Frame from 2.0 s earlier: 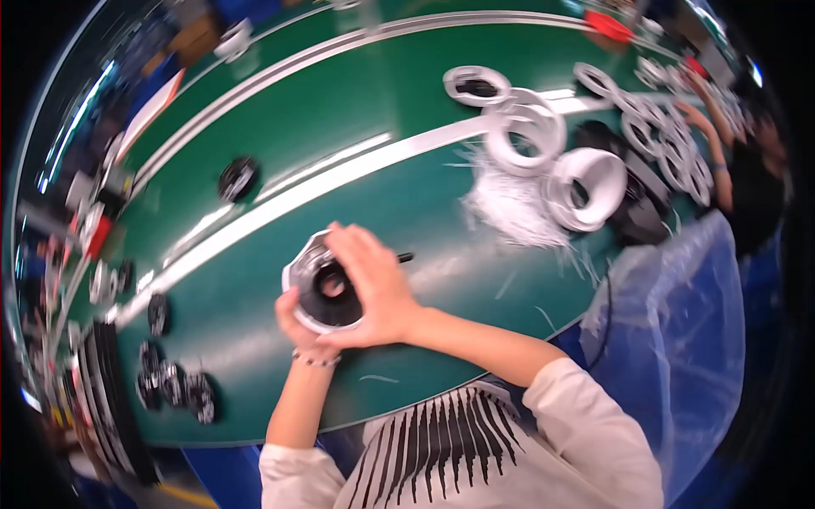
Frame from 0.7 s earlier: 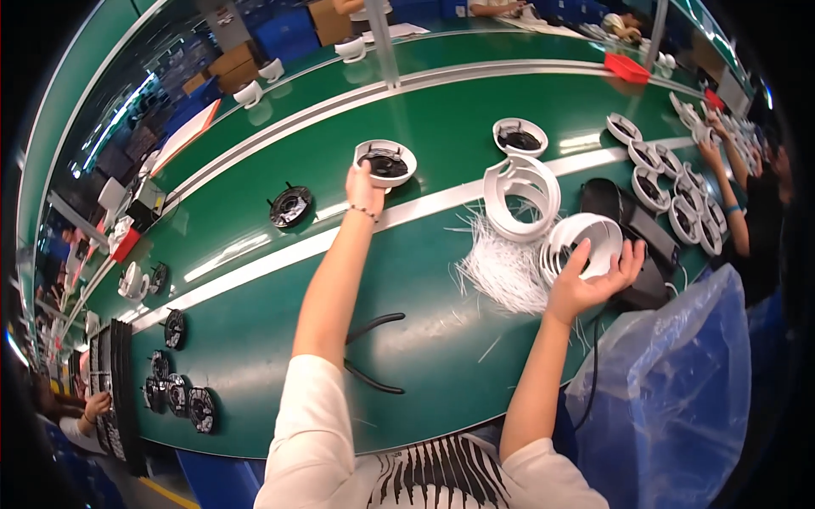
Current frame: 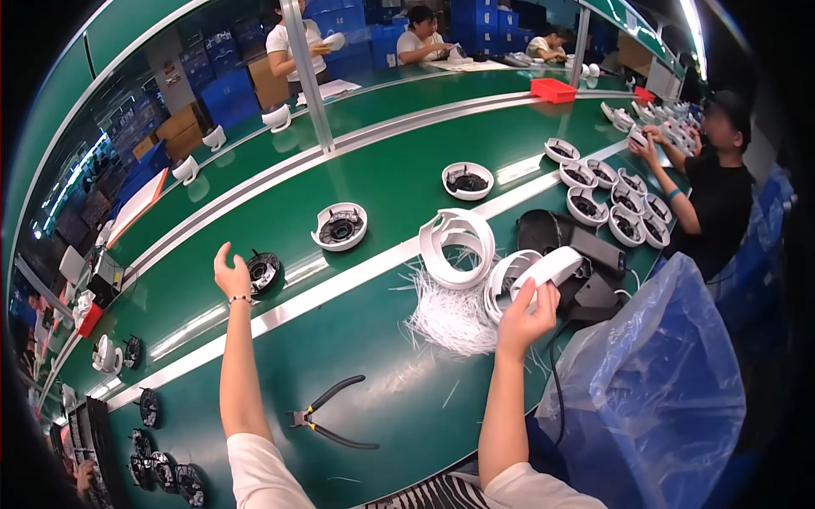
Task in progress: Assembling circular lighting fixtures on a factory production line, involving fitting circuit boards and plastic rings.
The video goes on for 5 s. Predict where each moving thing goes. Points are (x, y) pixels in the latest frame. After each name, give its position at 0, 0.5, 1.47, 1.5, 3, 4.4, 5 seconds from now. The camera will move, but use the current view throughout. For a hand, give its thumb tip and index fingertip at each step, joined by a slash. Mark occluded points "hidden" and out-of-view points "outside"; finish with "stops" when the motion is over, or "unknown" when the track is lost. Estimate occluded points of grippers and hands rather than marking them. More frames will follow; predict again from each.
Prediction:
black disc with circuit board: (262, 274) (256, 275) (202, 392) (200, 391) (249, 402) (263, 412) (295, 402)
white plastic ring: (548, 272) (307, 367) (319, 383) (322, 380) (263, 394) (273, 400) (302, 397)
left hand: (234, 255)/(227, 243) (259, 275)/(247, 266) (242, 382)/(236, 372) (242, 382)/(236, 372) (246, 415)/(272, 380) (257, 415)/(274, 380) (254, 383)/(290, 364)
right hand: (531, 280)/(532, 274) (362, 379)/(347, 374) (326, 420)/(325, 413) (332, 417)/(331, 412) (270, 430)/(278, 349) (276, 438)/(281, 361) (343, 414)/(326, 404)

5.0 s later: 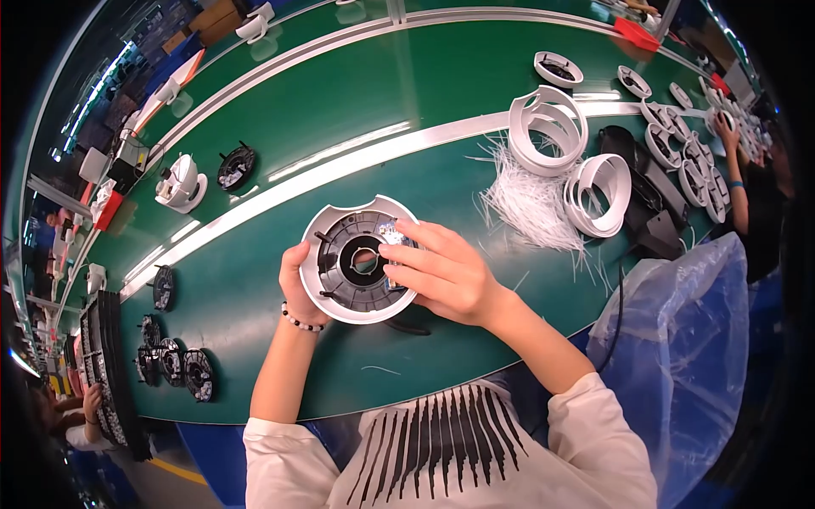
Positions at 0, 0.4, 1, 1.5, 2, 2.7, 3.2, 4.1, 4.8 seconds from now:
black disc with circuit board: (363, 261) (369, 168) (384, 104) (456, 139) (461, 177) (455, 172) (496, 170) (446, 73) (446, 73)
white plastic ring: (362, 260) (367, 163) (385, 103) (458, 139) (462, 179) (456, 171) (498, 172) (444, 69) (444, 69)
black disc with circuit board: (237, 167) (237, 167) (237, 167) (237, 167) (237, 167) (237, 167) (237, 167) (237, 167) (377, 133)
white plastic ring: (600, 193) (600, 193) (600, 193) (600, 193) (600, 193) (600, 193) (600, 193) (603, 193) (478, 196)
left hand: (301, 240)/(348, 221) (327, 157)/(360, 154) (357, 88)/(368, 98) (410, 111)/(421, 114) (414, 151)/(430, 132) (421, 162)/(423, 140) (485, 219)/(454, 144) (411, 66)/(403, 71) (356, 125)/(348, 114)
right hand: (408, 285)/(396, 269) (531, 185)/(547, 155) (609, 192)/(611, 160) (509, 137)/(518, 122) (521, 132)/(494, 138) (516, 143)/(488, 144) (558, 156)/(514, 135) (593, 230)/(595, 221) (461, 257)/(470, 242)

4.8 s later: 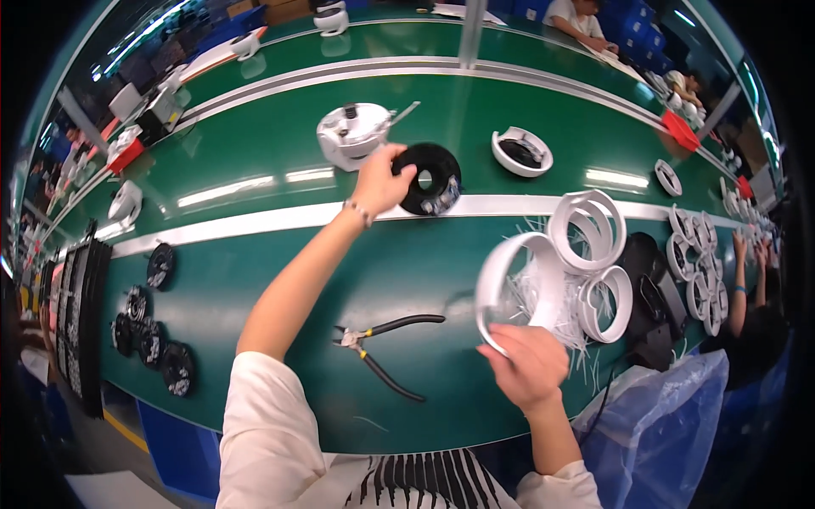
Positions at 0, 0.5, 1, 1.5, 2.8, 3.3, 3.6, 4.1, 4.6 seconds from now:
black disc with circuit board: (425, 179) (181, 316) (157, 336) (210, 300) (259, 273) (258, 276) (260, 277) (265, 274) (270, 276)
white plastic ring: (520, 293) (387, 251) (382, 257) stops
black and yellow cutting pliers: (374, 345) (374, 345) (374, 345) (396, 348) (510, 122) (551, 103) (546, 105) (550, 110) (568, 117)
left hand: (411, 169)/(406, 154) (269, 266)/(262, 254) (277, 268)/(271, 253) (268, 274)/(262, 257) (258, 286)/(257, 269) (259, 285)/(257, 267) (258, 285)/(256, 267) stops
right hand: (485, 345)/(500, 335) (359, 287)/(364, 263) (423, 403)/(418, 326) (439, 353)/(411, 319) (534, 113)/(531, 112) (583, 113)/(575, 102) (567, 104)/(568, 99) (560, 102)/(559, 92) (575, 107)/(575, 101)

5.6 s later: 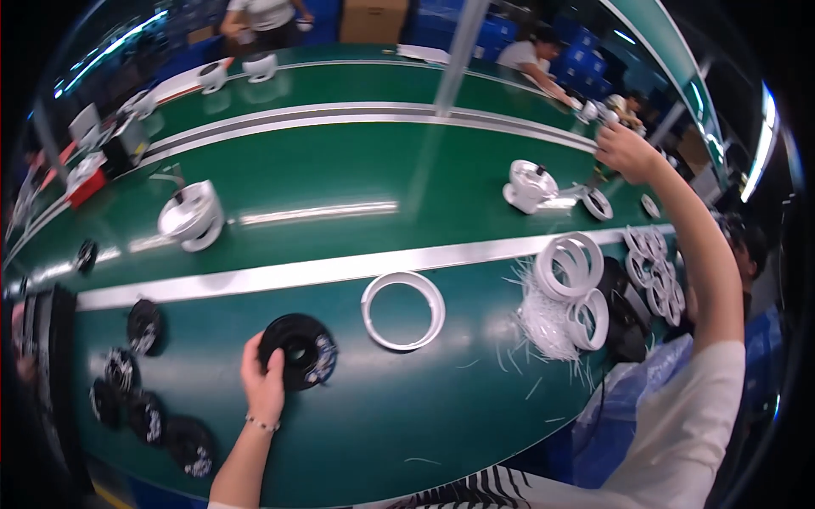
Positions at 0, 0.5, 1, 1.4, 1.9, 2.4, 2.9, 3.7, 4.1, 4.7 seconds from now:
black and yellow cutting pliers: (601, 171) (408, 191) (259, 148) (243, 159) (259, 161) (274, 163) (299, 163) (321, 178) (337, 180) (383, 177)
left hand: (278, 352)/(268, 332) (285, 342)/(273, 322) (294, 344)/(282, 322) stops
right hand: (620, 167)/(609, 160) (446, 176)/(405, 158) (287, 140)/(271, 127) (268, 145)/(245, 137) (282, 146)/(258, 140) (291, 146)/(280, 144) (325, 157)/(317, 151) (344, 181)/(342, 165) (353, 197)/(360, 172) (405, 192)/(413, 172)

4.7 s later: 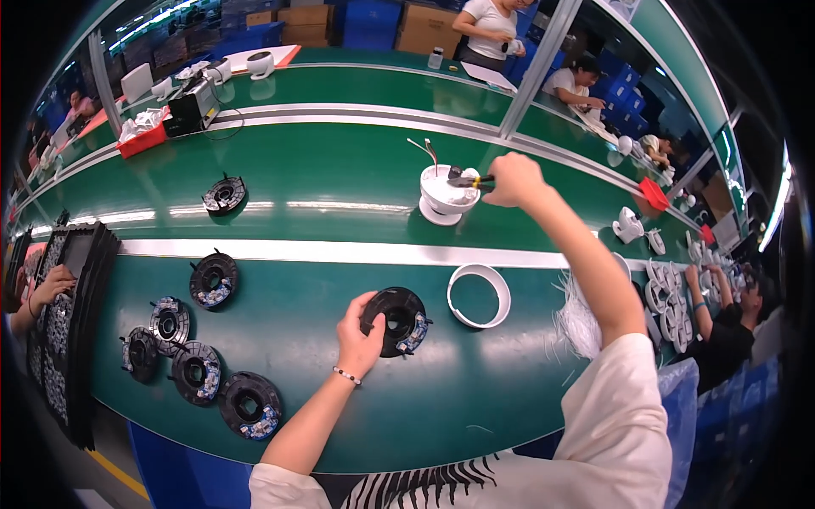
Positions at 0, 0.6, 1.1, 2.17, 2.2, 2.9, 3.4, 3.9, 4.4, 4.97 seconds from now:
black disc with circuit board: (393, 321) (396, 320) (397, 321) (400, 323) (398, 326) (368, 314) (333, 291) (374, 286) (435, 308) (444, 314)
white plastic ring: (479, 295) (479, 295) (479, 295) (479, 295) (479, 295) (479, 295) (464, 284) (511, 303) (504, 305) (463, 309)
black and yellow cutting pliers: (478, 182) (496, 213) (278, 199) (299, 272) (294, 277) (468, 402) (476, 401) stops
black disc with circuit board: (224, 195) (224, 195) (224, 195) (268, 273) (268, 278) (279, 283) stops
left hand: (381, 315)/(375, 295) (381, 313)/(374, 292) (389, 315)/(382, 294) (388, 314)/(383, 295) (385, 315)/(381, 296) (353, 303)/(350, 282) (337, 286)/(322, 265) (355, 294)/(354, 280) (414, 314)/(414, 306) (436, 335)/(425, 307)
right hand: (495, 197)/(502, 183) (516, 232)/(511, 198) (293, 212)/(295, 188) (319, 281)/(315, 261) (319, 290)/(318, 271) (474, 415)/(478, 382) (448, 316)/(457, 297) (479, 326)/(488, 324) (499, 336)/(501, 268) (458, 328)/(469, 264)

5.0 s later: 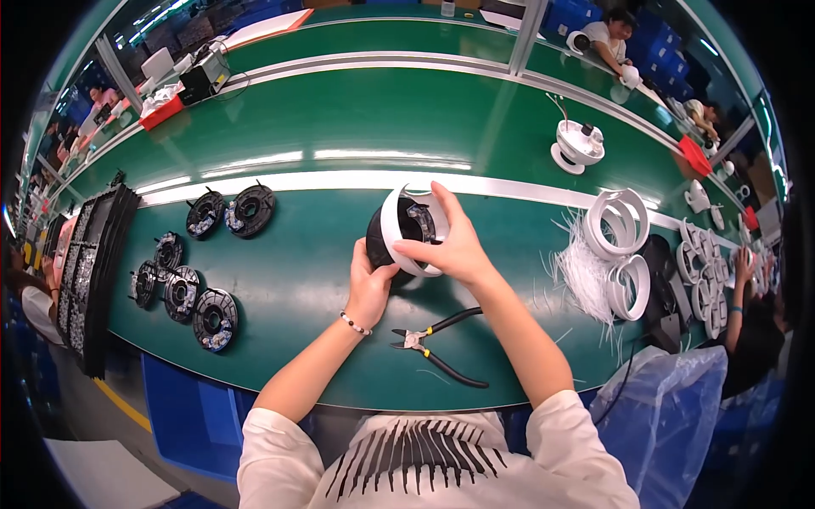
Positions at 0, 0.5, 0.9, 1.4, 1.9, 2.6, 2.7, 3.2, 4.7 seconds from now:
black disc with circuit board: (399, 237) (389, 251) (384, 255) (393, 269) (382, 255) (412, 187) (458, 154) (498, 142) (498, 142)
white plastic ring: (415, 230) (395, 236) (384, 253) (391, 268) (379, 253) (411, 191) (460, 157) (499, 143) (499, 143)
black disc with circuit board: (250, 210) (250, 210) (250, 210) (250, 210) (250, 210) (250, 210) (250, 210) (250, 210) (402, 225)
left hand: (392, 260)/(385, 231) (351, 226)/(399, 217) (342, 228)/(389, 220) (346, 225)/(404, 226) (352, 244)/(385, 225) (325, 219)/(383, 224) (338, 221)/(394, 227) (301, 196)/(305, 192) (389, 227)/(382, 213)
right hand: (402, 249)/(434, 186) (384, 279)/(412, 190) (376, 299)/(390, 208) (397, 309)/(388, 219) (372, 299)/(391, 209) (433, 222)/(423, 205) (470, 176)/(464, 167) (552, 196)/(556, 173) (652, 274)/(653, 271)

